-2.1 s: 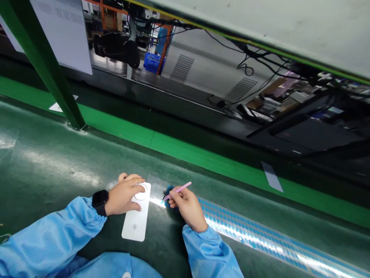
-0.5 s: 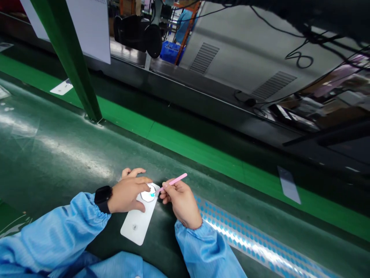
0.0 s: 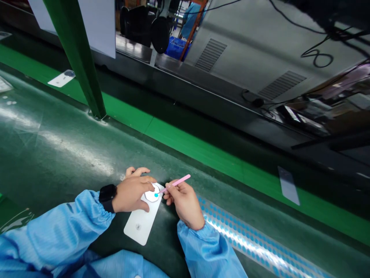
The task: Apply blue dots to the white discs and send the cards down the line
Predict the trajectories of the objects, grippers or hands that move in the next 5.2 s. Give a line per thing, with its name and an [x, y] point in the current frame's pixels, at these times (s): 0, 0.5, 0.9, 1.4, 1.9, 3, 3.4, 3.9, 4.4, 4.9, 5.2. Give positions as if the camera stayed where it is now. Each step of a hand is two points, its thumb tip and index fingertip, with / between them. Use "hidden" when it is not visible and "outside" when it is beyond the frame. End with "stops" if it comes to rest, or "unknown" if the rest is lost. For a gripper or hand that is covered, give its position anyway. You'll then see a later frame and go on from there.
white card with round disc: [144, 215] [145, 215] [146, 216] [145, 216] [145, 216] [146, 216] [148, 218] [154, 221] [161, 229] stops
left hand: [148, 213]/[153, 193] [147, 211]/[152, 193] [147, 211]/[152, 193] [147, 211]/[152, 193] [146, 211]/[152, 193] [146, 208]/[151, 193] [146, 206]/[151, 199] [144, 207]/[151, 196] [143, 207]/[152, 195] [142, 206]/[150, 195] [140, 203]/[148, 194]
right hand: [164, 182]/[165, 188] [164, 181]/[165, 188] [163, 181]/[165, 188] [164, 181]/[166, 187] [163, 182]/[165, 188] [164, 183]/[164, 187] [162, 184]/[163, 188] [167, 179]/[168, 182] [166, 178]/[166, 181] stops

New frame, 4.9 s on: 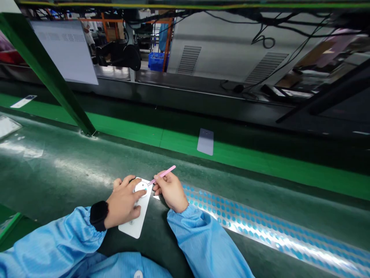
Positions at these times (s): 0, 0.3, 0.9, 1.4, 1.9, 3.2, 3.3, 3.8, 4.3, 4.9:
pink tweezers: [162, 175] [161, 176] [160, 176] [161, 174] [165, 174] [164, 175] [164, 174] [166, 173] [208, 169] [197, 176]
white card with round disc: [136, 209] [135, 209] [135, 209] [135, 208] [131, 175] [123, 127] stops
white card with round disc: [205, 141] [205, 141] [205, 141] [205, 141] [205, 141] [173, 125] [172, 125] [161, 128] [146, 205] [155, 212]
left hand: [138, 206]/[145, 195] [136, 204]/[143, 194] [136, 203]/[144, 194] [137, 206]/[141, 193] [135, 167]/[138, 159] [172, 136]/[169, 130] [169, 135]/[166, 129] [148, 123]/[150, 119] [137, 192]/[140, 190] [155, 203]/[159, 194]
right hand: [152, 175]/[155, 178] [152, 174]/[154, 178] [152, 175]/[154, 177] [152, 173]/[156, 177] [159, 171]/[160, 175] [160, 172]/[159, 175] [159, 171]/[159, 175] [161, 171]/[160, 174] [199, 167]/[200, 170] [185, 174]/[189, 178]

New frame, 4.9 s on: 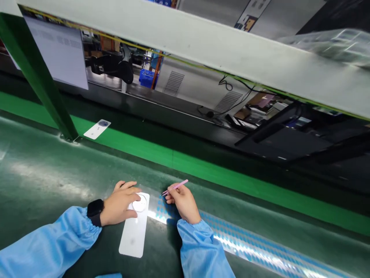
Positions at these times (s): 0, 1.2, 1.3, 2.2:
pink tweezers: [176, 188] [162, 196] stops
left hand: [134, 216]/[139, 205] [137, 223]/[140, 210] stops
right hand: [166, 185]/[168, 190] [152, 193]/[154, 201] stops

